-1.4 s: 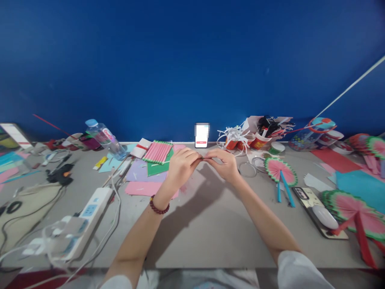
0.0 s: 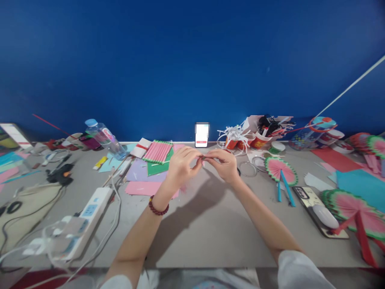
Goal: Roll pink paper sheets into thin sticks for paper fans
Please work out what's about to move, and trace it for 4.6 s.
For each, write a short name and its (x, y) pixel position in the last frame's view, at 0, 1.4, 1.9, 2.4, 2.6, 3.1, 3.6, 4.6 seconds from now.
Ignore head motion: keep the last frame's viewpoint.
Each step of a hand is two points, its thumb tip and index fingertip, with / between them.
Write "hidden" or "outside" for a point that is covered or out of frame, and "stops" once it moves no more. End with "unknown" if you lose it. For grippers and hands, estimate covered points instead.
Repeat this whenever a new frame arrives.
pink folded paper with green edges: (202, 157) (205, 151) (201, 150) (201, 150) (200, 149) (201, 150) (201, 152) (202, 155)
left hand: (200, 158)/(202, 158) (202, 160)/(202, 156) (198, 156)/(198, 157) (201, 158)/(202, 159) (198, 156)/(197, 161) (195, 155)/(193, 161) (198, 155)/(197, 157) (201, 157)/(204, 158)

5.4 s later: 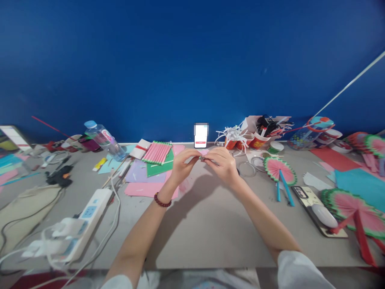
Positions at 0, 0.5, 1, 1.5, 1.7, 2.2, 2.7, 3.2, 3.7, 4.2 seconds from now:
pink folded paper with green edges: (202, 155) (202, 156) (201, 156) (201, 156) (201, 157) (203, 161) (202, 165) (203, 166) stops
right hand: (205, 160)/(202, 159) (206, 159)/(203, 158) (206, 158)/(204, 158) (206, 158)/(205, 158) (206, 158)/(205, 158) (206, 157)/(204, 159) (206, 157)/(205, 151) (206, 156)/(207, 153) (207, 156)/(205, 156) (206, 156)/(204, 156)

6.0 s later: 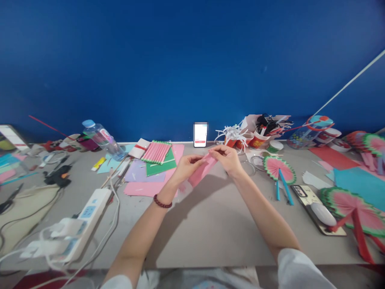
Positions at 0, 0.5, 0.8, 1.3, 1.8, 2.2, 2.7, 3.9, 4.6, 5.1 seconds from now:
pink folded paper with green edges: (202, 169) (202, 167) (201, 167) (204, 165) (206, 162) (203, 163) (201, 164) (201, 162) (200, 163) (200, 158)
left hand: (208, 160)/(207, 159) (205, 160)/(206, 161) (206, 159)/(207, 160) (208, 162)/(208, 164) (203, 162)/(203, 163) (203, 162)/(203, 164) (201, 162)/(201, 165) (199, 160)/(201, 159) (199, 158)/(198, 159) (199, 154)/(201, 154)
right hand: (209, 152)/(209, 153) (210, 151)/(210, 152) (206, 158)/(206, 155) (210, 153)/(212, 155) (206, 158)/(204, 154) (208, 157)/(208, 161) (204, 160)/(204, 162) (204, 159)/(202, 163) (203, 160)/(199, 162) (204, 157)/(201, 154)

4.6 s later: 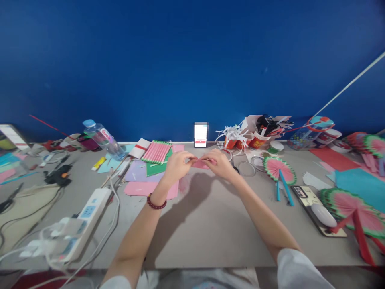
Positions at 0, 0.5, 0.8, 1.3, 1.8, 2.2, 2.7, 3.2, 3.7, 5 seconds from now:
pink folded paper with green edges: (200, 163) (200, 158) (201, 156) (202, 156) (201, 156) (201, 156) (200, 156) (200, 158) (200, 159) (201, 155)
right hand: (203, 160)/(199, 162) (204, 157)/(201, 154) (204, 157)/(204, 155) (205, 157)/(205, 156) (204, 159)/(203, 156) (203, 159)/(203, 157) (203, 158)/(202, 156) (201, 163)/(202, 157) (201, 163)/(202, 159) (204, 161)/(207, 158)

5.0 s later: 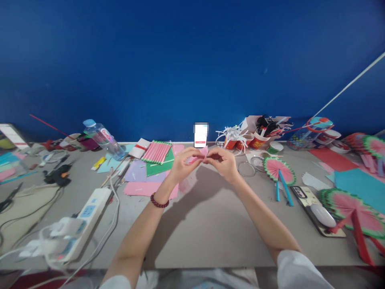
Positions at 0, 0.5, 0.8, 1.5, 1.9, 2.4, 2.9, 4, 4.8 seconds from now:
right hand: (204, 161)/(207, 158) (206, 159)/(206, 155) (206, 157)/(207, 155) (206, 158)/(206, 156) (206, 158)/(206, 156) (208, 158)/(204, 153) (210, 155)/(206, 155) (204, 160)/(203, 155) (206, 158)/(206, 156)

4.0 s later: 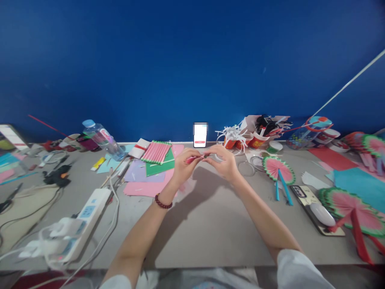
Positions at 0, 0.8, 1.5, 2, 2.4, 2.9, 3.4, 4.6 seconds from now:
pink folded paper with green edges: (200, 157) (200, 161) (200, 166) (200, 167) (199, 169) (203, 169) (203, 169) (205, 166)
left hand: (202, 157)/(202, 159) (201, 156)/(200, 153) (204, 158)/(204, 156) (203, 158)/(204, 156) (205, 157)/(206, 156) (210, 161)/(210, 157) (210, 159)/(211, 162) (212, 162)/(211, 164)
right hand: (203, 160)/(202, 155) (205, 158)/(205, 156) (206, 156)/(207, 154) (206, 155)/(203, 151) (205, 156)/(205, 153) (209, 152)/(210, 152) (210, 151)/(211, 153) (209, 152)/(213, 156)

